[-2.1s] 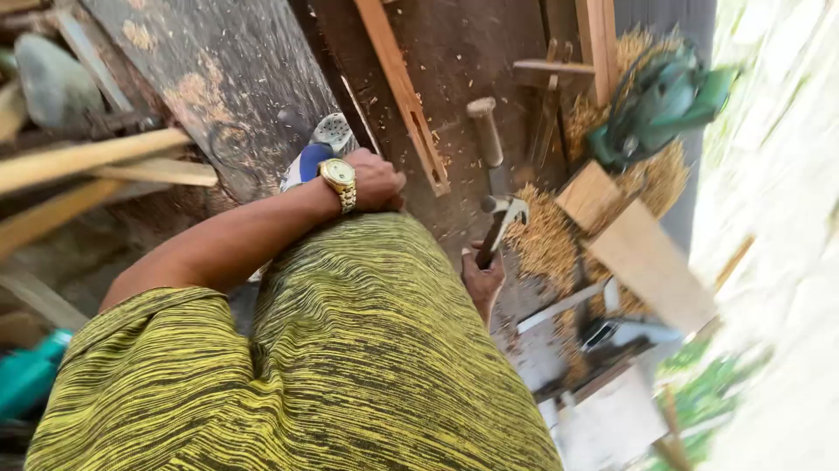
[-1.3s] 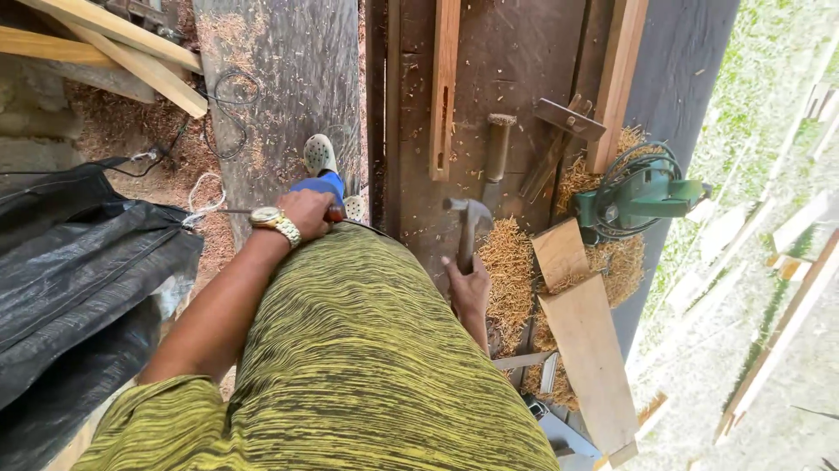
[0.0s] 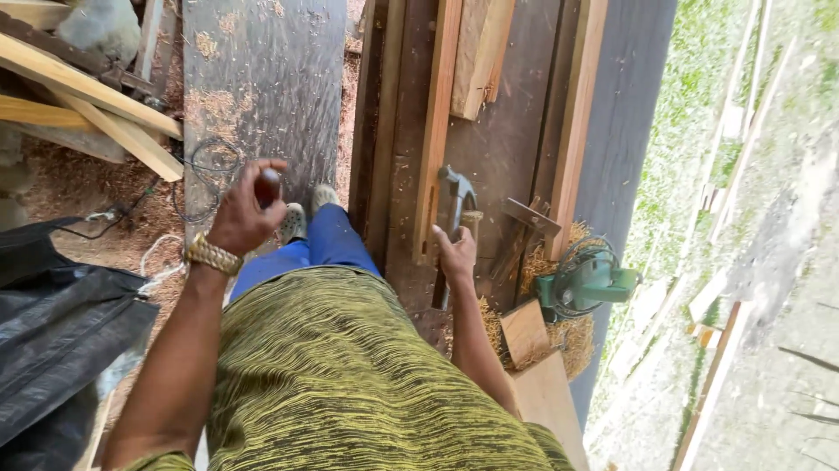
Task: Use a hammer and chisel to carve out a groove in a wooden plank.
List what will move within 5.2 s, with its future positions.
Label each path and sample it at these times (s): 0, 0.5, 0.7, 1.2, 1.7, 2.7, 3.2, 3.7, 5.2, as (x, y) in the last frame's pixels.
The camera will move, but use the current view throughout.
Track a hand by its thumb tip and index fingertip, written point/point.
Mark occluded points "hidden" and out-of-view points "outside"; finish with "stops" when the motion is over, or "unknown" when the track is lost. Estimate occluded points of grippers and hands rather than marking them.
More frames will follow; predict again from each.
claw hammer: (454, 225) (473, 202) (487, 212) (479, 221) (503, 196) (521, 206) (530, 170) (652, 133) hidden
narrow chisel with dark red handle: (266, 191) (397, 82) (412, 85) (413, 78) (421, 87) (421, 84) (439, 94) stops
left hand: (282, 204)/(279, 172) (433, 78)/(411, 84) (435, 94)/(420, 92) (445, 89)/(432, 87) (453, 89)/(439, 94) (451, 79)/(438, 91) (466, 100)/(455, 90) (459, 94)/(447, 94) (456, 101)/(443, 102)
right hand: (435, 228)/(447, 235) (458, 214)/(465, 210) (470, 219)/(478, 216) (459, 225)/(466, 220) (482, 205)/(492, 202) (496, 218)/(510, 208) (501, 193)/(538, 163) (655, 111)/(668, 107) unknown

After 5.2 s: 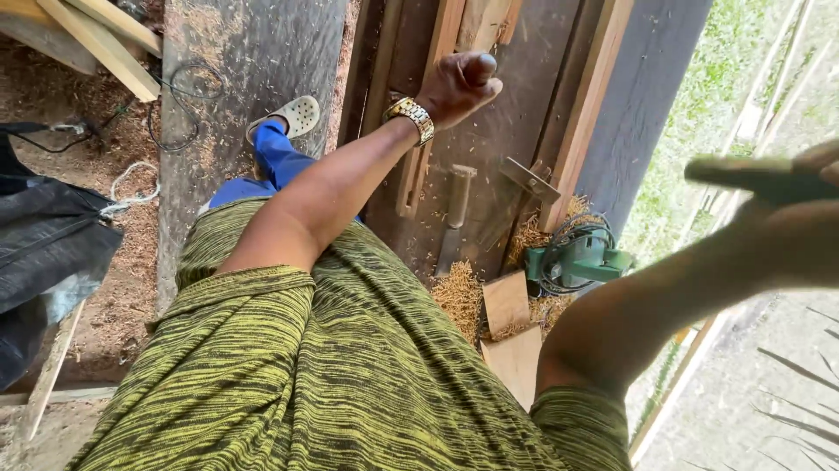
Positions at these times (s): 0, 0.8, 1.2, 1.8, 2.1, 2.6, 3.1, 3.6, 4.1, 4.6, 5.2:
claw hammer: hidden (541, 106) (526, 166) (539, 193) (540, 194) (537, 193) (537, 188) (740, 162) (517, 128) (791, 178) (668, 110)
narrow chisel with dark red handle: (472, 73) (463, 74) (422, 181) (464, 79) (463, 43) (454, 42) (469, 57) (469, 68) stops
left hand: (497, 81)/(482, 80) (491, 87)/(476, 86) (438, 208)/(427, 202) (492, 95)/(476, 96) (498, 44)/(475, 57) (486, 43)/(467, 56) (499, 63)/(478, 72) (499, 75)/(474, 83) (498, 79)/(477, 80) (499, 78)/(480, 81) (495, 84)/(479, 83)

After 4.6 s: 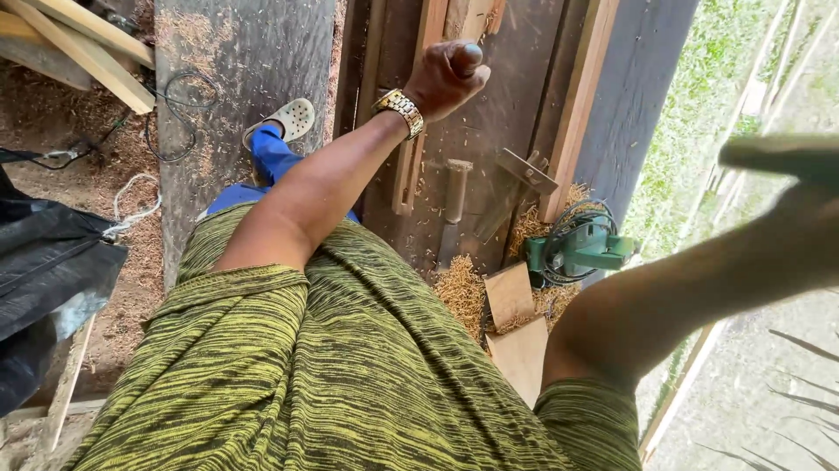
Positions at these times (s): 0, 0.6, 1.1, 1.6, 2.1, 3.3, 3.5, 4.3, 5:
claw hammer: (800, 154) (660, 93) (490, 129) (534, 179) (538, 196) (532, 189) (536, 184) (699, 142) (537, 102)
narrow chisel with dark red handle: (460, 64) (458, 67) (445, 91) (427, 188) (416, 63) (438, 53) (459, 58) (462, 58) (458, 63)
left hand: (486, 71)/(467, 76) (482, 79)/(466, 78) (463, 89)/(464, 89) (447, 208)/(431, 200) (441, 24)/(431, 36) (473, 43)/(459, 58) (490, 59)/(471, 67) (488, 62)/(472, 65) (483, 79)/(469, 83)
right hand: (673, 129)/(705, 119) (605, 113)/(638, 122) (490, 165)/(511, 99) (503, 193)/(542, 173) (502, 204)/(533, 195) (497, 202)/(530, 186) (501, 198)/(536, 182) (624, 142)/(702, 130) (518, 142)/(562, 83)

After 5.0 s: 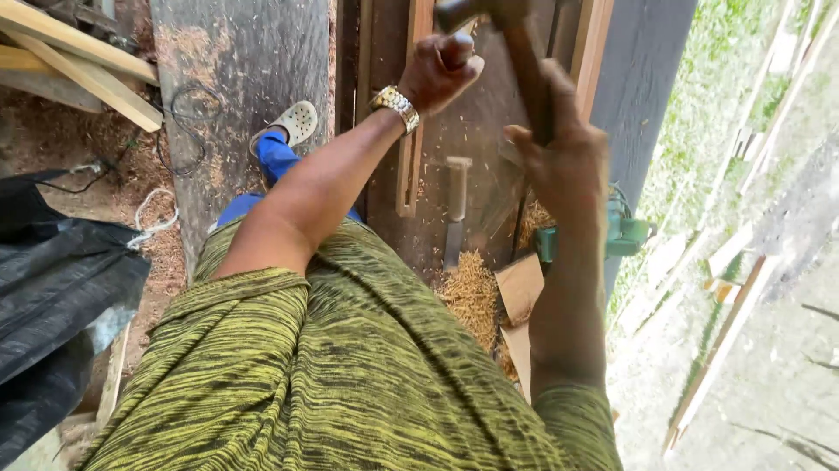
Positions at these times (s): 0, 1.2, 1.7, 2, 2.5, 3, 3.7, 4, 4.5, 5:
claw hammer: (532, 89) (726, 135) (520, 133) (547, 150) (543, 162) (540, 163) (538, 160) (537, 157) (575, 124) (754, 143)
narrow chisel with dark red handle: (452, 55) (454, 65) (422, 142) (419, 66) (425, 41) (426, 35) (429, 32) (455, 41) stops
left hand: (479, 69)/(465, 74) (480, 73)/(457, 78) (450, 155)/(437, 151) (447, 65)/(428, 79) (463, 27)/(451, 42) (461, 13)/(453, 33) (464, 17)/(454, 35) (487, 45)/(469, 51) (476, 41)/(453, 53) (475, 45)/(456, 53)
right hand: (515, 132)/(557, 68) (662, 121)/(727, 123) (491, 163)/(529, 123) (510, 169)/(548, 146) (508, 178)/(544, 159) (504, 180)/(542, 159) (502, 181)/(540, 157) (502, 179)/(541, 153) (532, 146)/(585, 121) (791, 86)/(773, 95)

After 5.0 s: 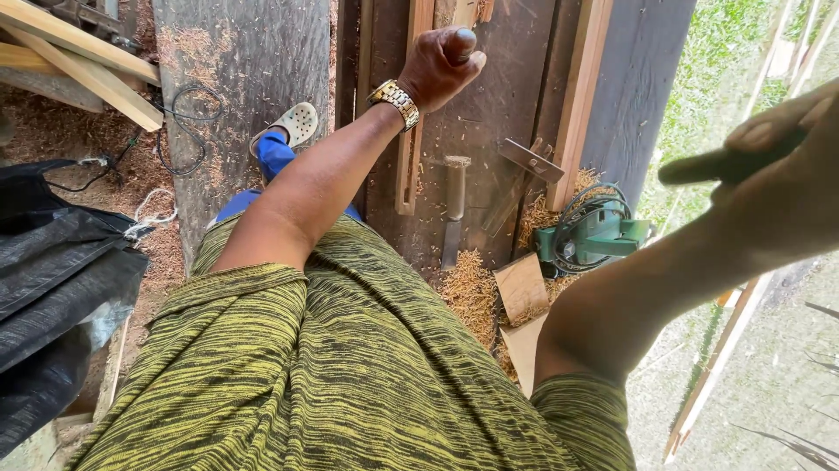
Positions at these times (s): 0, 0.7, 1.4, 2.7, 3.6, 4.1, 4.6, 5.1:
claw hammer: (767, 154) (674, 80) (509, 107) (495, 119) (542, 201) (537, 191) (529, 205) (519, 221)
narrow chisel with dark red handle: (455, 50) (451, 57) (449, 66) (453, 70) (472, 63) (470, 48) (476, 82) (482, 83)
left hand: (480, 54)/(461, 62) (478, 58)/(462, 65) (476, 72)/(472, 70) (474, 83)/(469, 78) (481, 43)/(474, 52) (478, 36)/(467, 49) (477, 79)/(477, 52) (461, 108)/(477, 72)
right hand: (805, 97)/(787, 106) (618, 99)/(657, 80) (501, 154)/(530, 88) (483, 160)/(518, 100) (507, 216)/(545, 200) (502, 210)/(542, 193) (499, 219)/(513, 221) (488, 231)/(500, 241)

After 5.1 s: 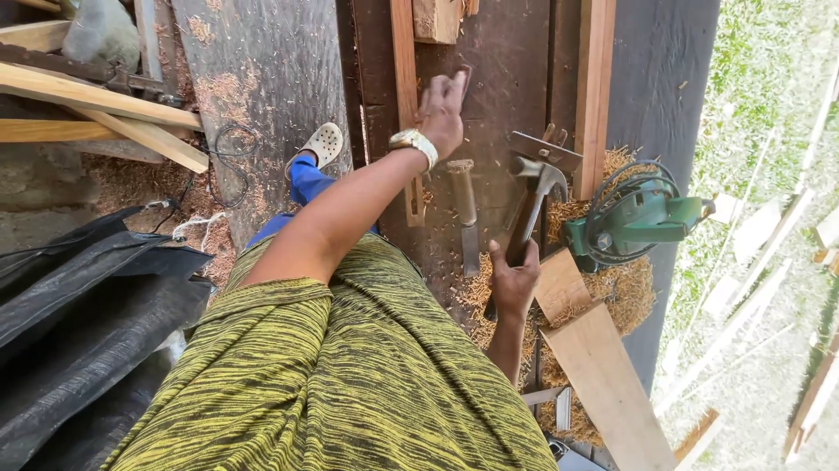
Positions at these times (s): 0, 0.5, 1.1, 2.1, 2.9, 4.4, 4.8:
claw hammer: (524, 228) (530, 232) (590, 238) (545, 219) (536, 215) (536, 195) (554, 149)
narrow chisel with dark red handle: (458, 94) (462, 127) stops
wide chisel with worn pale wooden handle: (467, 216) (463, 221) (453, 125) (394, 17) (402, 31) (425, 11) (414, 8)
left hand: (454, 117)/(463, 77) (456, 202)/(462, 197) (454, 131)/(452, 65) (405, 7)/outside (416, 29)/(405, 20) (449, 12)/(441, 9) (443, 15)/(436, 9)
right hand: (492, 243)/(508, 250) (497, 243)/(515, 239) (541, 243)/(569, 234) (508, 235)/(530, 230) (502, 233)/(525, 226) (507, 215)/(538, 197) (522, 180)/(568, 145)

